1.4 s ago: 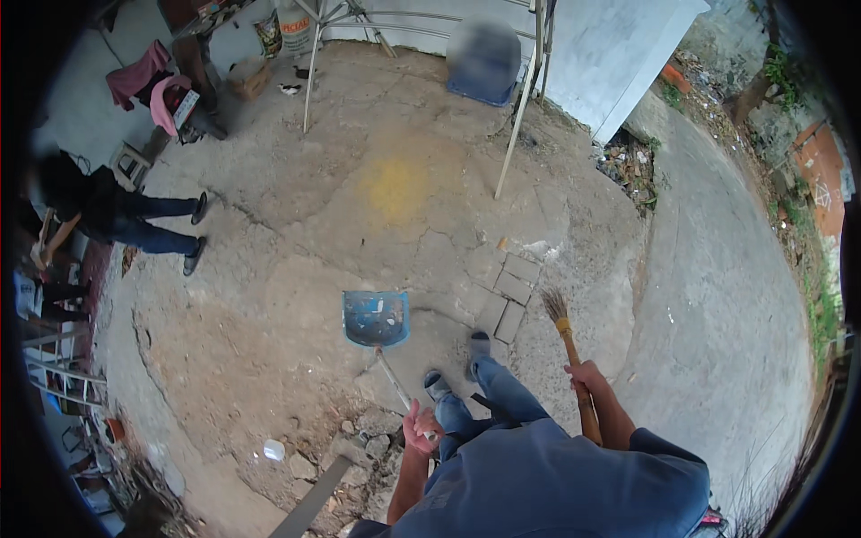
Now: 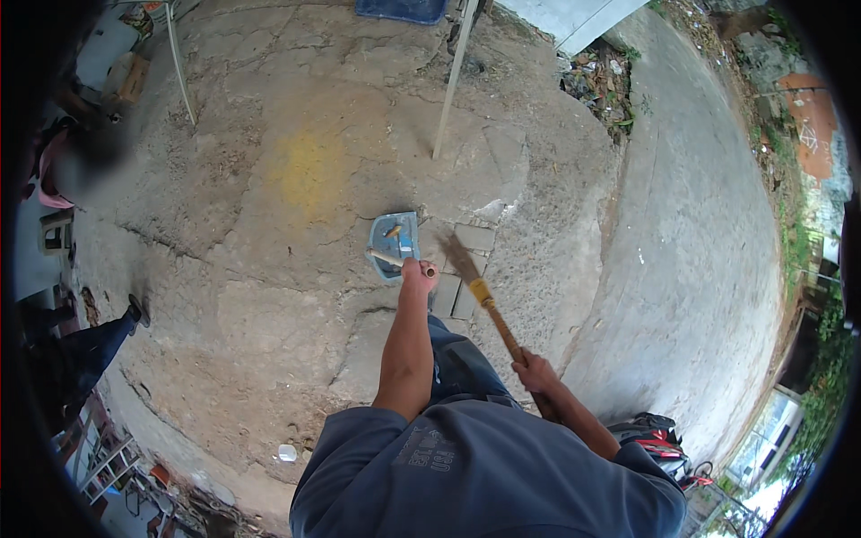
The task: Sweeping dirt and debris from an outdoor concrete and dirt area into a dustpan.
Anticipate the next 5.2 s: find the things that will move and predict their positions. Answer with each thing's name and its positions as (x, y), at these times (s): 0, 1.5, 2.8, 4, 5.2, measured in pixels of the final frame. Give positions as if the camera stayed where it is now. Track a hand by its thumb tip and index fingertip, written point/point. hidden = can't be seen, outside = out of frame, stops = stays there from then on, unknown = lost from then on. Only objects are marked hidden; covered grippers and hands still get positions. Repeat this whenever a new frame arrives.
blue long-handled dustpan: (394, 245) (522, 285) (592, 223) (609, 256) (575, 240)
stick broom with yellow-brown handle: (492, 312) (606, 343) (626, 191) (650, 199) (629, 187)
left hand: (416, 258)/(418, 259) (481, 344)/(475, 360) (614, 257)/(616, 264) (631, 284)/(633, 286) (611, 264)/(611, 266)
right hand: (514, 366)/(520, 355) (599, 375)/(600, 371) (643, 209)/(644, 211) (663, 194)/(662, 194) (639, 188)/(640, 192)

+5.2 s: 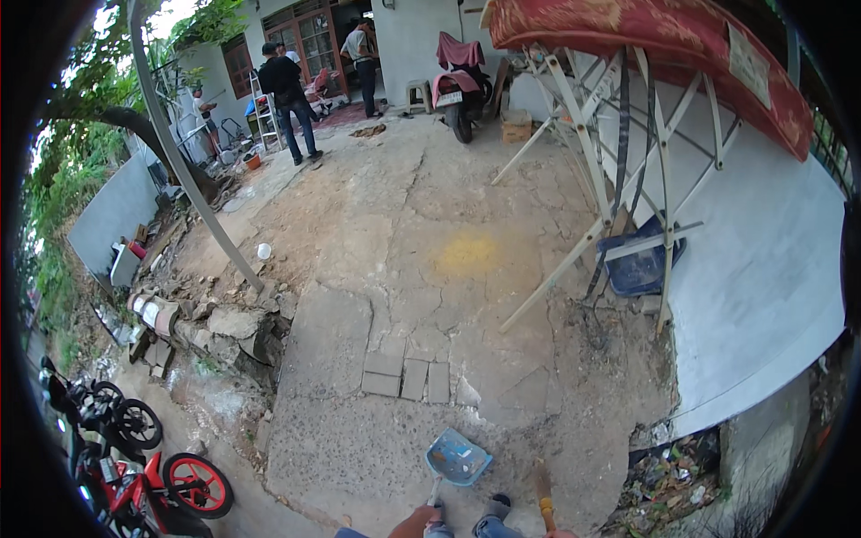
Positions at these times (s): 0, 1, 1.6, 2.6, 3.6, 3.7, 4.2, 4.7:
blue long-handled dustpan: (457, 460) (442, 472) (404, 484) (392, 487) (377, 511) (381, 510) (384, 513) (383, 525)
stick broom with yellow-brown handle: (546, 508) (549, 513) outside (473, 537) outside outside outside outside
left hand: (437, 515)/(434, 519) (409, 530)/(406, 536) (366, 537)/outside outside outside outside outside outside
right hand: (551, 520)/(547, 527) (545, 524)/(544, 529) outside outside outside outside outside outside

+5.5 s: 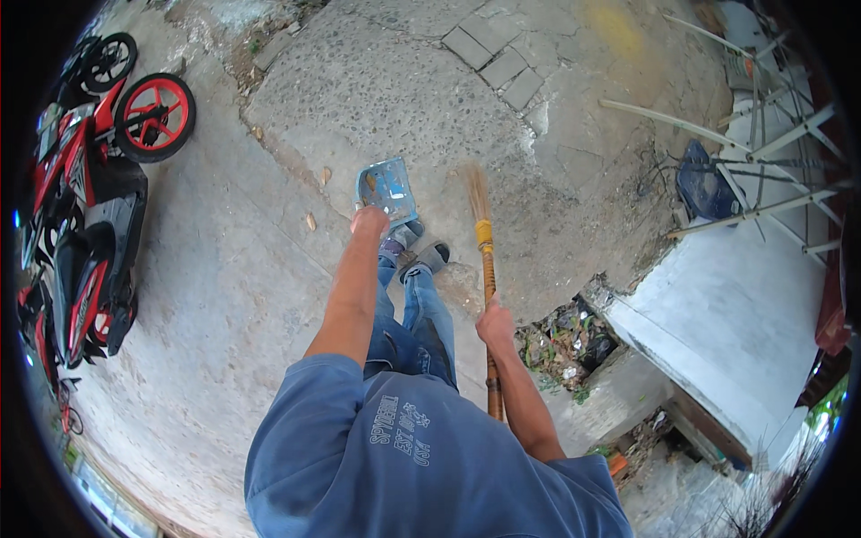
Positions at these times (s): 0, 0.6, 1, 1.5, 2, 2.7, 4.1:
blue long-handled dustpan: (386, 191) (377, 193) (358, 208) (303, 270) (290, 289) (287, 296) (267, 248)
stick broom with yellow-brown handle: (488, 276) (458, 297) (456, 260) (387, 235) (377, 267) (370, 271) (383, 216)
left hand: (379, 229)/(375, 223) (378, 228)/(377, 224) (330, 303)/(331, 306) (344, 354)/(349, 354) (303, 333)/(310, 333) (299, 334)/(306, 332) (267, 304)/(272, 306)
right hand: (483, 314)/(497, 301) (463, 344)/(474, 334) (465, 298)/(478, 276) (398, 252)/(397, 226) (395, 285)/(394, 261) (398, 291)/(392, 264) (388, 233)/(392, 203)

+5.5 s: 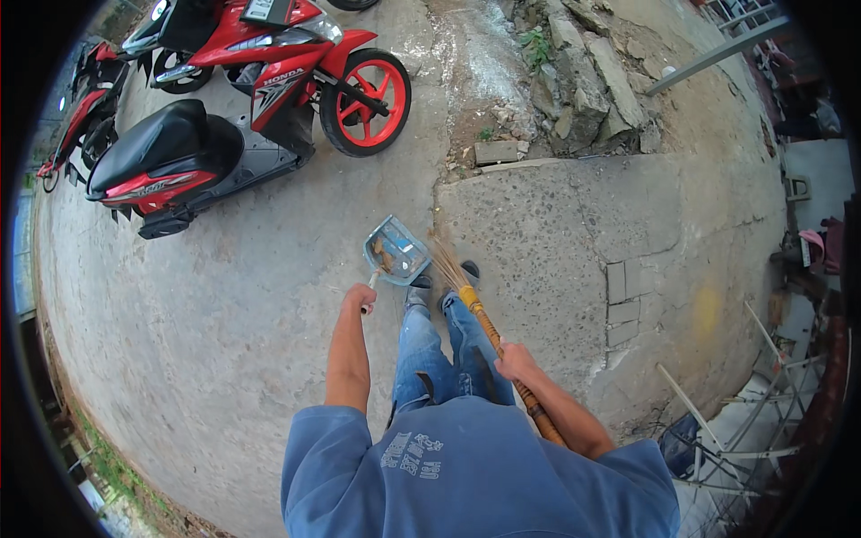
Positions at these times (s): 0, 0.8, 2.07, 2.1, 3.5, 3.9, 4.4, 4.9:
blue long-handled dustpan: (397, 253) (399, 253) (570, 180) (571, 179) (597, 187) (579, 194) (598, 191) (609, 180)
stick broom with yellow-brown handle: (491, 334) (482, 339) (626, 308) (630, 303) (685, 234) (686, 256) stops
left hand: (367, 299)/(370, 303) (370, 322)/(367, 325) (491, 265)/(474, 272) (498, 265)/(482, 272) (588, 286)/(582, 300) (564, 297)/(556, 311) (576, 249)/(572, 253) (597, 203)/(594, 207)
right hand: (499, 361)/(507, 343) (477, 358)/(489, 341) (617, 313)/(616, 317) (624, 307)/(625, 311) (696, 261)/(693, 248) (696, 281)/(694, 274) (695, 273)/(696, 260) (692, 271)/(693, 261)

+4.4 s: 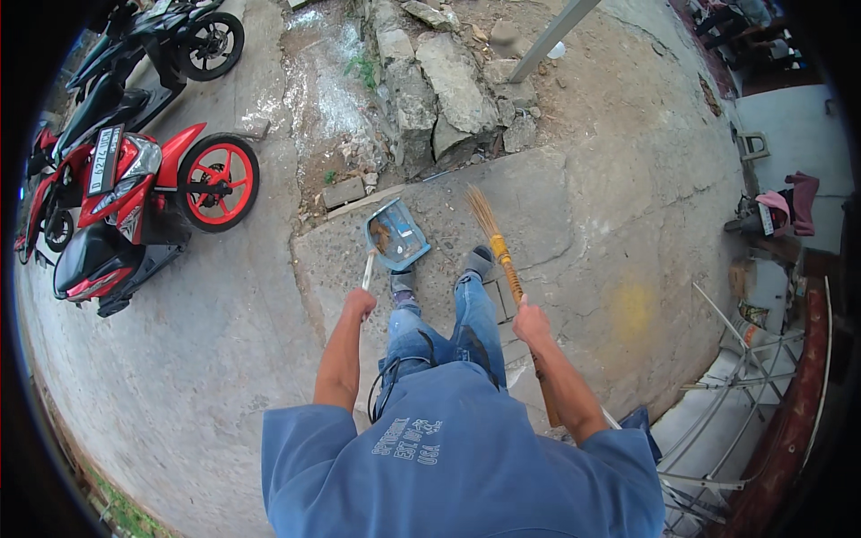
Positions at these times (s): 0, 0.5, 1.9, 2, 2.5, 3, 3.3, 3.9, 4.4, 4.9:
blue long-handled dustpan: (396, 235) (400, 224) (404, 228) (406, 228) (398, 227) (404, 232) (405, 230) (421, 227) (455, 236) (559, 195)
stick broom with yellow-brown handle: (517, 289) (511, 288) (502, 303) (514, 305) (466, 324) (479, 330) (471, 328) (463, 323) (559, 324) (621, 302)
left hand: (367, 305)/(367, 308) (382, 256)/(381, 260) (397, 251)/(397, 253) (401, 252)/(401, 252) (399, 253)/(398, 255) (400, 259)/(397, 259) (398, 260)/(399, 262) (400, 262)/(397, 267) (386, 293)/(376, 298) (496, 222)/(477, 230)
right hand: (523, 316)/(530, 298) (516, 316)/(526, 299) (513, 340)/(522, 321) (514, 338)/(525, 321) (478, 369)/(489, 350) (482, 358)/(494, 344) (484, 372)/(494, 352) (478, 365)/(486, 348) (550, 341)/(558, 337) (618, 312)/(614, 315)

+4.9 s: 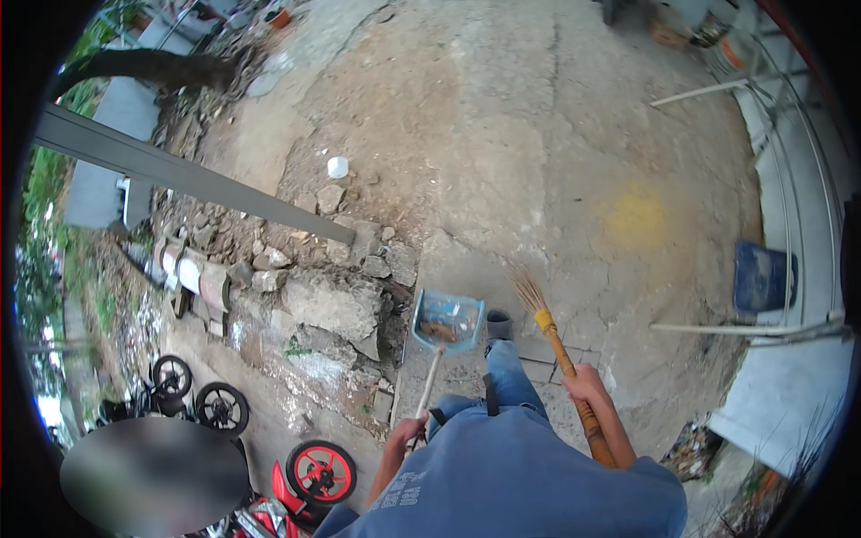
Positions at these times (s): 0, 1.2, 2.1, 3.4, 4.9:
blue long-handled dustpan: (447, 323) (350, 115) (328, 66) (234, 91) (235, 91)
stick broom with yellow-brown handle: (564, 360) (463, 78) (397, 15) (251, 45) (266, 41)
left hand: (426, 415)/(424, 430) (370, 158)/(365, 164) (344, 78)/(343, 79) (250, 81)/(249, 81) (227, 106)/(230, 108)
right hand: (564, 380)/(568, 376) (467, 87)/(473, 90) (403, 15)/(406, 16) (252, 43)/(255, 44) (264, 41)/(271, 38)

